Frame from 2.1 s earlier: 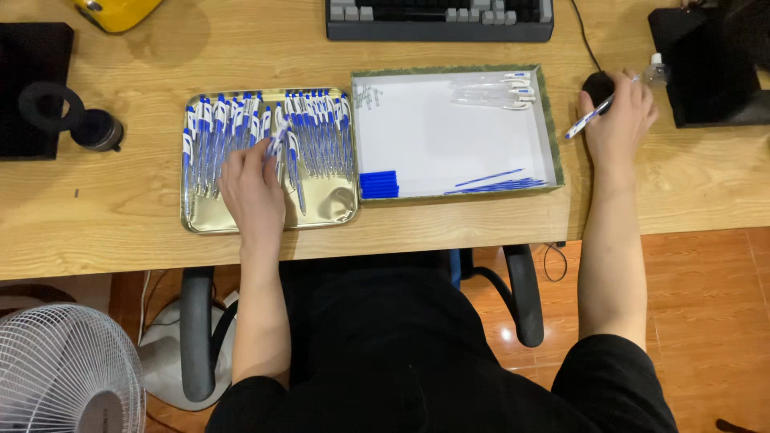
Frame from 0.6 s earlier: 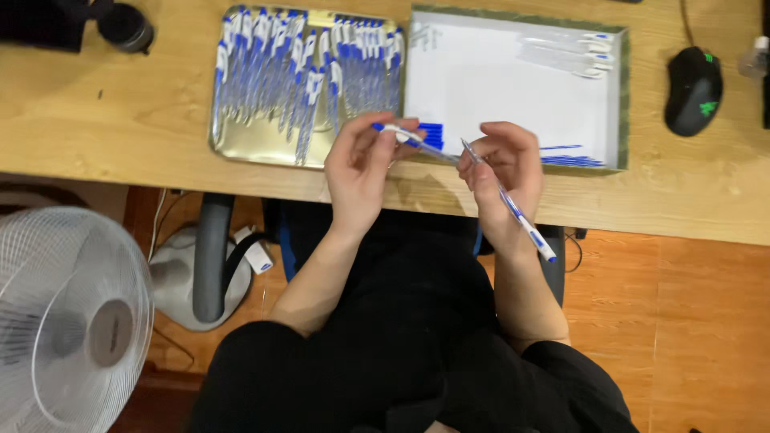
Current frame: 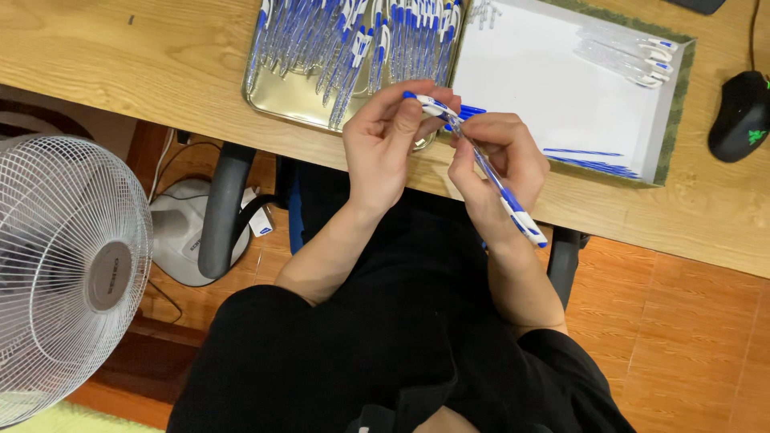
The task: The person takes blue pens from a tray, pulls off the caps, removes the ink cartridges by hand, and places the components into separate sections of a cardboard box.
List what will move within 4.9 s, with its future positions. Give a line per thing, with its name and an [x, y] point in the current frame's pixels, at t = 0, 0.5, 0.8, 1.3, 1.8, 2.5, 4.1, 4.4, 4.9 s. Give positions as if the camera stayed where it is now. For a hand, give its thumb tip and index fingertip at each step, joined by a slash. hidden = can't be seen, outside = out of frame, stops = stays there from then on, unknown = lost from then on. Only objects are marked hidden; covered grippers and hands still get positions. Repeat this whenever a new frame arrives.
blue and white pen: [503, 189] [520, 195] [510, 180] [516, 180] [619, 179] [587, 167] [658, 94] [607, 82] [562, 18]
blue and white pen: [446, 118] [463, 118] [476, 135] [485, 134] [614, 119] [567, 112] hidden hidden hidden
blue pen cap: hidden hidden [448, 113] [428, 92] [493, 93] hidden hidden hidden [470, 99]
blue ink cartridge: hidden hidden hidden hidden hidden hidden [537, 70] [512, 79] [491, 87]
left hand: [417, 101]/[433, 86] [437, 102]/[448, 83] [453, 118]/[459, 104] [401, 71]/[411, 65] [492, 103]/[490, 96] [498, 103]/[516, 63] [514, 97]/[529, 82] [491, 112]/[505, 96] [474, 123]/[488, 111]
right hand: [460, 140]/[470, 135] [471, 137]/[483, 134] [483, 131]/[474, 128] [482, 138]/[489, 134] [622, 125]/[605, 130] [567, 120]/[565, 121] [617, 41]/[610, 37] [556, 18]/[552, 46] outside/[549, 18]

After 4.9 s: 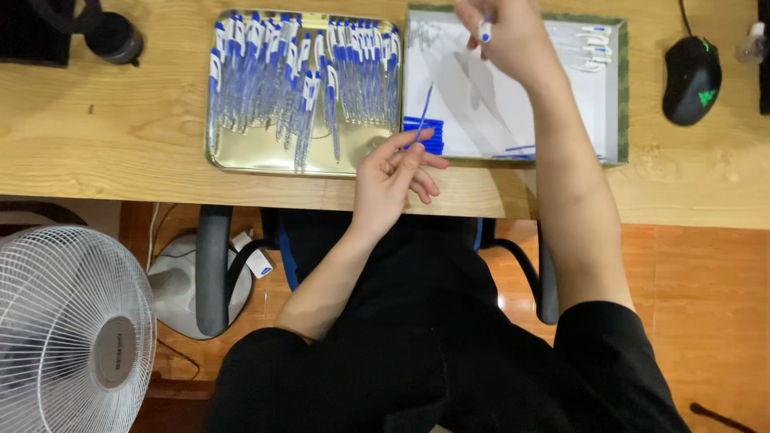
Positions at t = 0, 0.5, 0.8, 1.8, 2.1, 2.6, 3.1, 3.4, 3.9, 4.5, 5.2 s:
blue and white pen: [485, 29] [580, 65] [607, 54] [592, 80] [572, 92] [548, 115] [540, 125] [532, 128] [521, 136] [558, 135] [500, 174]
blue and white pen: hidden hidden hidden hidden hidden hidden hidden hidden [354, 57] [473, 122] [442, 187]
blue ink cartridge: [423, 114] [447, 121] [492, 93] [527, 149] [527, 149] hidden hidden hidden hidden hidden hidden
left hand: [419, 147]/[432, 132] [437, 154]/[448, 143] [473, 104]/[476, 96] [484, 111]/[483, 109] [340, 95]/[330, 83] [353, 116]/[333, 88] [347, 98]/[339, 92] [377, 107]/[372, 83] [326, 83]/[333, 65] [415, 153]/[426, 136] [449, 190]/[442, 141]
right hand: [468, 9]/[473, 32] [580, 35]/[579, 23] [603, 30]/[598, 24] [559, 36]/[545, 49] [533, 56]/[521, 63] [510, 80]/[498, 81] [498, 93]/[488, 95] [493, 97]/[483, 98] [484, 110]/[474, 115] [504, 103]/[499, 99] [446, 154]/[442, 135]

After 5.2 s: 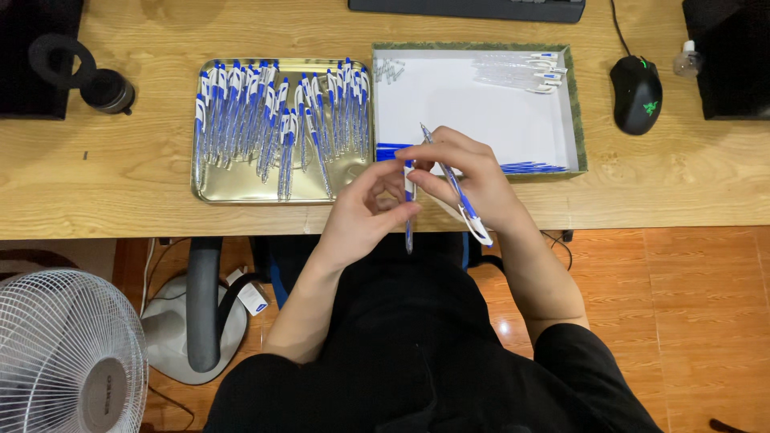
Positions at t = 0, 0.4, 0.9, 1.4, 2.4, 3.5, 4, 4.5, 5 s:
blue and white pen: [457, 189] [500, 201] [524, 181] [489, 205] [487, 209] [475, 198] [521, 189] [440, 142] [414, 143]
blue and white pen: [409, 204] [383, 163] [388, 150] [414, 150] [418, 155] [390, 202] [389, 199] [385, 181] [380, 163]
blue pen cap: hidden hidden hidden hidden [365, 168] [419, 184] [445, 178] [408, 129] [383, 139]
left hand: [417, 207]/[407, 164] [378, 172]/[386, 147] [364, 148]/[352, 133] [380, 152]/[390, 127] [396, 166]/[400, 139] [416, 197]/[424, 182] [411, 199]/[419, 189] [328, 162]/[341, 153] [336, 159]/[347, 150]
right hand: [408, 174]/[402, 157] [451, 155]/[412, 142] [450, 160]/[446, 156] [428, 167]/[433, 160] [424, 168]/[429, 163] [430, 172]/[433, 169] [455, 163]/[457, 162] [424, 132]/[414, 127] [397, 126]/[384, 126]

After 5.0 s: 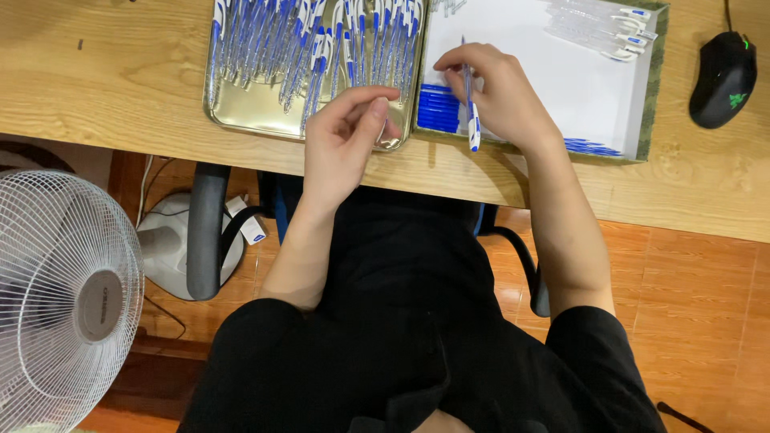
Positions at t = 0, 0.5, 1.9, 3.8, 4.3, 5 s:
blue and white pen: [469, 99] [485, 159] outside [670, 47] [611, 111] [588, 153]
blue and white pen: [435, 119] [434, 96] outside hidden hidden hidden
blue ink cartridge: hidden hidden [497, 72] [558, 94] [574, 142] hidden
left hand: [385, 105]/[398, 95] [393, 79]/[399, 60] [458, 125]/[462, 109] [504, 109]/[506, 99] [561, 144]/[551, 144] [349, 71]/[335, 50]
right hand: [454, 75]/[438, 72] [443, 116]/[435, 94] outside/[702, 5] outside/[694, 20] [580, 79]/[572, 83] [560, 123]/[556, 115]

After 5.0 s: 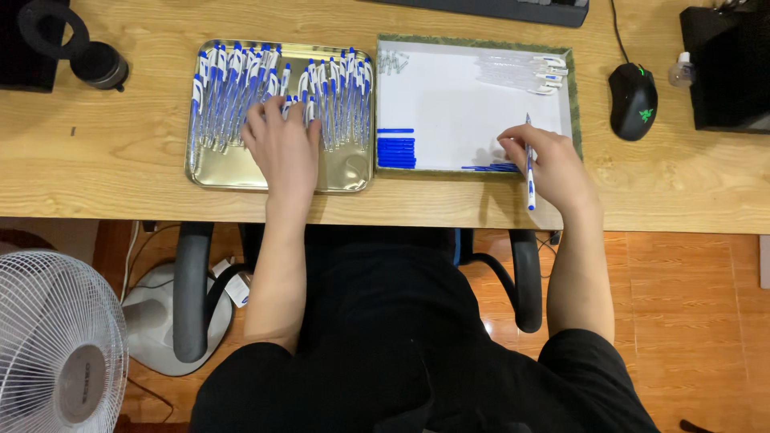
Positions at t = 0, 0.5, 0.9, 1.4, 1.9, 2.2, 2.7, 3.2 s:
blue and white pen: [529, 166] [523, 190] [521, 201] [493, 214] [487, 209] [530, 230] [492, 221] [497, 217]
blue and white pen: hidden hidden [301, 111] [439, 203] [431, 192] [400, 160] [416, 156] [418, 157]
left hand: [315, 124]/[301, 108] [313, 119]/[311, 114] [307, 116]/[297, 88] [448, 215]/[444, 182] [436, 203]/[432, 173] [395, 157]/[392, 127] [383, 150]/[391, 135] [393, 154]/[398, 139]
right hand: [500, 145]/[497, 139] [490, 164]/[483, 161] [487, 173]/[479, 171] [446, 189]/[447, 177] [441, 189]/[441, 173] [503, 184]/[448, 162] [437, 169]/[440, 167] [437, 168]/[437, 168]

